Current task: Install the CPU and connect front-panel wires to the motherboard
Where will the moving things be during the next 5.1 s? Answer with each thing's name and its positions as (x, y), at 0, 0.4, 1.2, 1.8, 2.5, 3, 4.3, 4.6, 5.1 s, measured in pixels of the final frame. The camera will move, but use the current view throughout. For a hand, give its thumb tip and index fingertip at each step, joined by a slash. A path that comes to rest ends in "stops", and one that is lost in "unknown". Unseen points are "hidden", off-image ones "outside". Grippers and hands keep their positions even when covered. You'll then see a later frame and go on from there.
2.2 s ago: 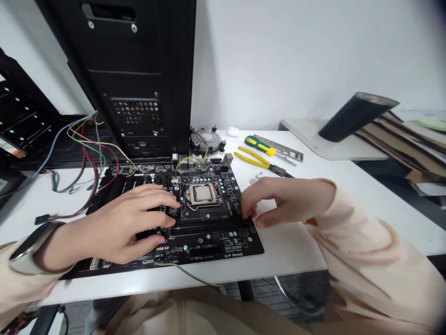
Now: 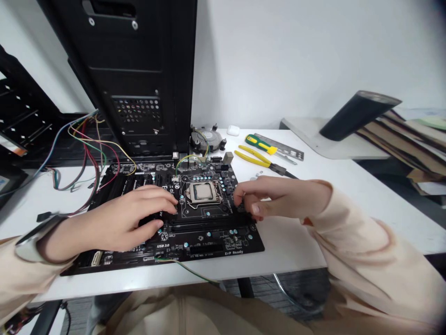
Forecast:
left hand: (158, 217)/(176, 217) (165, 217)/(174, 217) (164, 229)/(181, 219) (166, 231)/(178, 226) (165, 229)/(177, 230) (161, 229)/(178, 230) (159, 227)/(179, 224) (169, 231)/(177, 225) (162, 217)/(178, 222)
right hand: (246, 212)/(237, 209) (243, 207)/(227, 201) (243, 212)/(234, 211) (243, 225)/(248, 225) (246, 224)/(247, 225) (250, 224)/(243, 221) (262, 231)/(228, 204) (273, 191)/(227, 195) (277, 195)/(227, 192)

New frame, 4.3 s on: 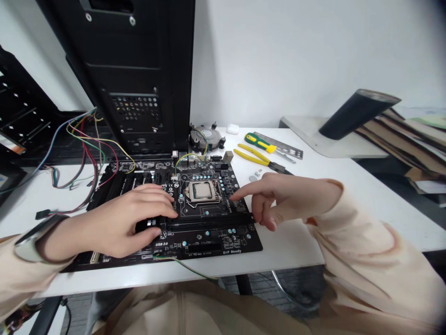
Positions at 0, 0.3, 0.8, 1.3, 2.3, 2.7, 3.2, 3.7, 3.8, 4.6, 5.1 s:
silver coin-cell battery: (253, 179) (253, 179) (253, 179) (253, 179) (253, 179) (252, 178) (251, 178) (250, 177) (248, 178) (123, 198) (130, 196)
left hand: (158, 225)/(178, 222) (168, 228)/(176, 223) (161, 215)/(177, 219) (166, 218)/(176, 220) (169, 217)/(175, 220) unknown
right hand: (261, 228)/(227, 202) (272, 189)/(226, 194) (275, 193)/(226, 190) (270, 196)/(223, 191) (248, 159)/(245, 156) unknown

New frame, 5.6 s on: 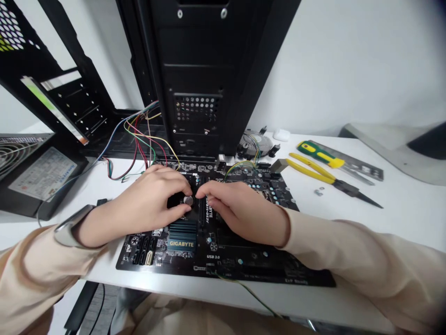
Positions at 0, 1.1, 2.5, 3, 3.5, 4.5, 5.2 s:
left hand: (190, 204)/(190, 200) (188, 202)/(190, 199) (188, 201)/(188, 205) (187, 201)/(189, 202) (187, 201)/(192, 200) (189, 201)/(191, 201) (172, 211)/(184, 180)
right hand: (212, 198)/(197, 201) (209, 207)/(189, 206) (202, 208)/(192, 209) (210, 205)/(188, 206) (213, 201)/(195, 203) (211, 202)/(194, 204) (199, 217)/(189, 197)

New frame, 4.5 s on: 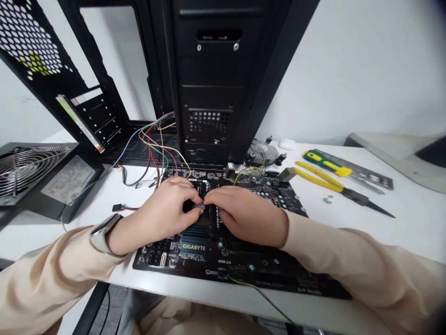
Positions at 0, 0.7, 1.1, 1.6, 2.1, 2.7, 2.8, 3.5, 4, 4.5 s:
left hand: (200, 207)/(202, 207) (186, 216)/(195, 187) (175, 234)/(198, 194) (175, 229)/(193, 194) (182, 179)/(182, 174) (157, 171)/(161, 179) (153, 169)/(157, 178) (135, 175)/(127, 185) (140, 175)/(139, 184) (143, 166)/(149, 173)
right hand: (221, 208)/(205, 210) (212, 222)/(201, 203) (211, 233)/(205, 213) (212, 230)/(203, 208) (211, 231)/(198, 197) (210, 233)/(204, 205) (209, 233)/(203, 205) (202, 200)/(188, 169) (169, 178)/(165, 169) (151, 165)/(144, 164)

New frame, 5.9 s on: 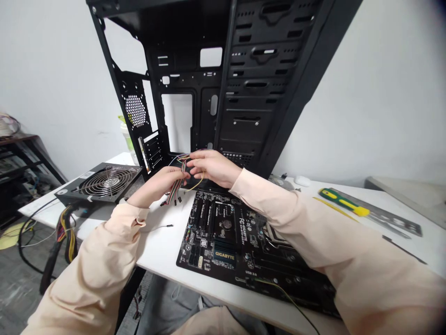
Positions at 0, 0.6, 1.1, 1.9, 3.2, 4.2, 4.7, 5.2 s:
bundle of multicolored front-panel wires: (180, 174) (177, 173) (158, 161) (165, 159) (176, 163) (184, 169) (181, 171) (176, 164)
left hand: (189, 176)/(186, 182) (183, 168)/(182, 174) (160, 151)/(165, 158) (166, 154)/(168, 157) (176, 161)/(173, 173) (190, 166)/(187, 171) (194, 176)/(185, 182) (179, 166)/(178, 169)
right hand: (190, 165)/(184, 158) (180, 157)/(181, 147) (190, 187)/(186, 184) (193, 162)/(194, 166) (184, 176)/(183, 180) (183, 180)/(173, 174) (193, 185)/(191, 187) (222, 189)/(225, 193)

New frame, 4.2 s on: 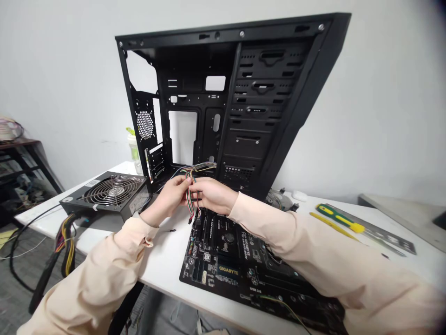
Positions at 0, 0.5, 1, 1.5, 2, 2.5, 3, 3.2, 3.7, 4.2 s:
bundle of multicolored front-panel wires: (190, 181) (186, 183) (181, 176) (179, 174) (180, 175) (178, 177) stops
left hand: (195, 178)/(192, 183) (198, 188)/(190, 194) (184, 178)/(184, 180) (180, 174)/(182, 178) (189, 173)/(181, 182) (187, 180)/(184, 183) (179, 182)/(182, 182) stops
right hand: (188, 191)/(179, 185) (197, 197)/(194, 199) (224, 202)/(227, 206) (223, 201)/(220, 202) (200, 203)/(199, 200) (205, 206)/(199, 205) (200, 201)/(197, 203) (198, 203)/(195, 204) (201, 206)/(197, 205) (200, 208)/(197, 206)

